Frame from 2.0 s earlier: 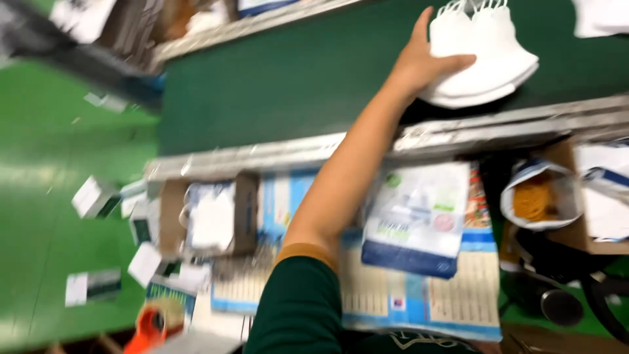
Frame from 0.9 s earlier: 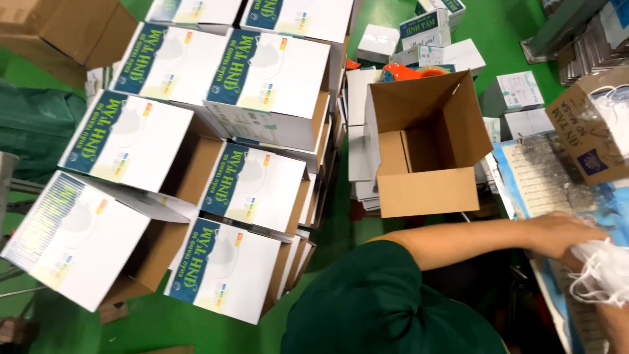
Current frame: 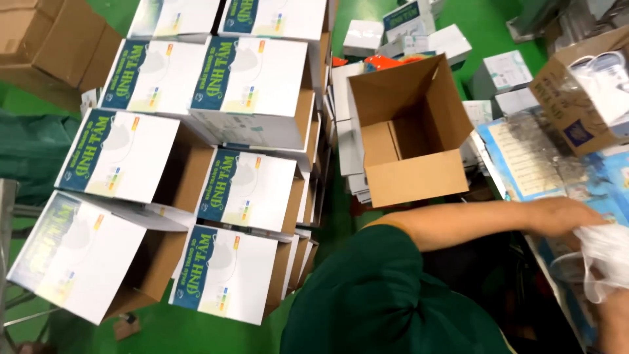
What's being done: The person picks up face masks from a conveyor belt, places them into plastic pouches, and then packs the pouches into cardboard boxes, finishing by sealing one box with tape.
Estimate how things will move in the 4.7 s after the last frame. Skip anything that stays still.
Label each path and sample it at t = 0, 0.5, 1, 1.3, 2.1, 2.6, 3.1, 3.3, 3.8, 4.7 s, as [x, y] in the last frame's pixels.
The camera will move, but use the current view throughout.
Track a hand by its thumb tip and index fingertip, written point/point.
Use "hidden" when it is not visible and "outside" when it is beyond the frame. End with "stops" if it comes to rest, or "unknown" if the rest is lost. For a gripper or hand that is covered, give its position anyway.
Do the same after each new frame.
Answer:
stack of white face masks: [605, 258] [578, 280] [602, 340] [582, 336] outside outside hidden hidden hidden hidden
white and blue mask pouch: outside outside outside outside outside outside outside outside [585, 283] outside
left hand: [592, 252]/[623, 237] [593, 263]/[601, 260] outside [615, 344]/outside outside [622, 283]/outside outside/[520, 352] outside outside [587, 215]/[606, 184]

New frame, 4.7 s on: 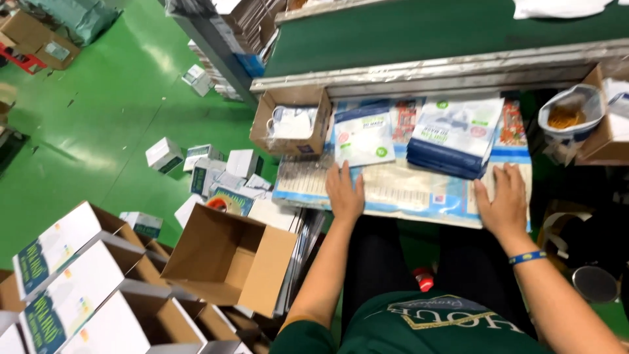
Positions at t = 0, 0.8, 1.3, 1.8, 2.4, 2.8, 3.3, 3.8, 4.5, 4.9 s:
stack of white face masks: [560, 7] [560, 7] [560, 7] outside outside outside [405, 135] [383, 205] [394, 212] [370, 195]
left hand: [363, 178]/[347, 161] [358, 173]/[345, 162] [356, 175]/[345, 164] [355, 177]/[344, 165] [419, 44]/[407, 23] [442, 20]/[415, 11] [386, 179]/[367, 137] [380, 203]/[374, 184] [384, 220]/[377, 206] [370, 207]/[366, 193]
right hand: [476, 184]/[495, 168] [472, 176]/[494, 156] [487, 178]/[506, 161] outside [464, 2]/outside [448, 29]/[464, 13] [417, 183]/[406, 174] [388, 209]/[383, 197] [394, 229]/[386, 218] [444, 170]/[446, 167]

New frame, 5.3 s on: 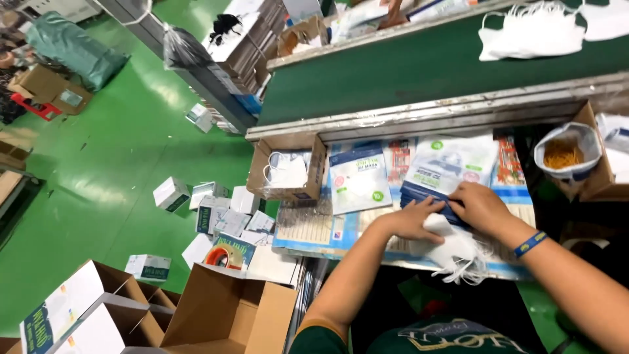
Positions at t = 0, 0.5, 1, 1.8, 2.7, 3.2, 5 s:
stack of white face masks: [452, 248] [453, 252] [391, 213] hidden hidden hidden hidden
white and blue mask pouch: [447, 172] [448, 168] [431, 187] [467, 290] [468, 309] [465, 310] [367, 180]
left hand: [442, 244]/[447, 205] [442, 244]/[447, 213] [392, 208]/[392, 198] [435, 296]/[444, 283] [461, 308]/[447, 277] [455, 309]/[436, 306] [381, 225]/[370, 215]
right hand: [451, 204]/[451, 200] [429, 183]/[425, 176] [410, 200]/[408, 186] [436, 335]/[412, 321] [469, 296]/[465, 287] [491, 295]/[485, 287] unknown

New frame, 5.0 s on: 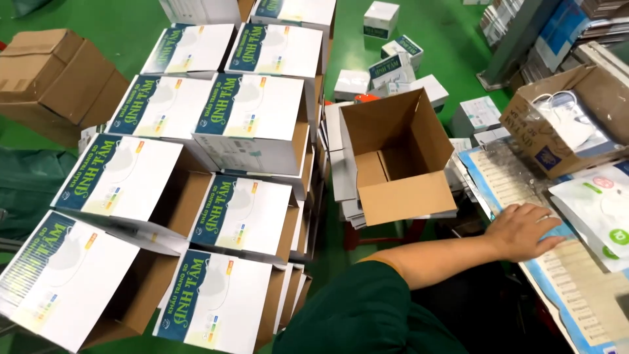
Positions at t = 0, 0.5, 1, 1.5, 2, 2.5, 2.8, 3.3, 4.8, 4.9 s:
left hand: [560, 243]/[559, 223] [553, 246]/[550, 233] [546, 239]/[544, 218] [577, 227]/[579, 213] [568, 236]/[572, 225] outside outside outside [598, 304]/[617, 276] [619, 320]/outside

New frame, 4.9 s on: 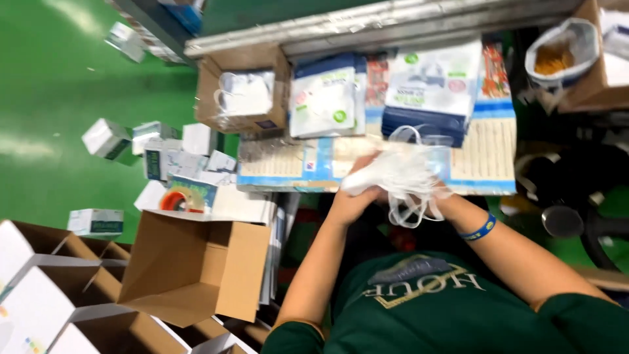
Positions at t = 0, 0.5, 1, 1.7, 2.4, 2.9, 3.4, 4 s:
stack of white face masks: [398, 177] [419, 211] [431, 188] [390, 163] hidden hidden hidden hidden
white and blue mask pouch: [431, 90] [428, 104] [430, 105] [432, 121] [426, 216] [437, 241] [384, 140] [318, 101]
left hand: [379, 189]/[365, 154] [402, 194]/[401, 164] [425, 185]/[419, 142] [393, 156]/[396, 144] [425, 230]/[433, 220] [416, 233]/[411, 213] [373, 139]/[358, 112] [353, 140]/[346, 123]
right hand: [393, 213]/[389, 196] [431, 134]/[431, 132] [424, 128]/[419, 114] [412, 154]/[412, 131] [408, 261]/[393, 232] [434, 232]/[427, 224] [405, 102]/[412, 102] outside

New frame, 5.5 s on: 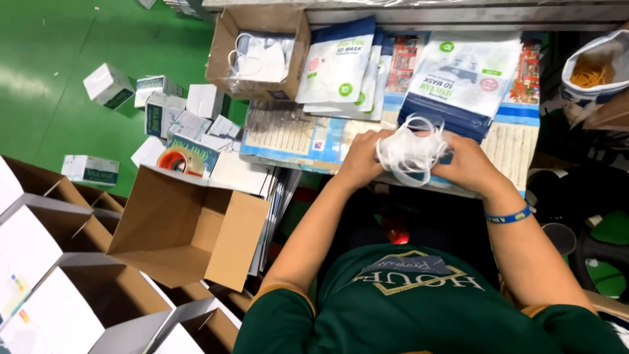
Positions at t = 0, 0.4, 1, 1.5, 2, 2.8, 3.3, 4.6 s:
stack of white face masks: [410, 151] [402, 168] [366, 172] [428, 175] [423, 179] [384, 139] hidden hidden
white and blue mask pouch: [460, 84] [460, 84] [444, 81] [450, 85] [443, 87] [441, 99] [406, 244] [407, 247]
left hand: [394, 161]/[393, 133] [396, 168]/[396, 141] [373, 174]/[377, 160] [436, 168]/[442, 152] [432, 171]/[437, 155] [396, 129]/[399, 123] [411, 246]/[422, 232] [389, 222]/[377, 208]
right hand: [419, 170]/[414, 138] [407, 169]/[407, 151] [446, 115]/[446, 107] [448, 122]/[455, 118] [437, 111]/[437, 99] [402, 138]/[403, 108] [393, 244]/[375, 214] [426, 234]/[420, 224]

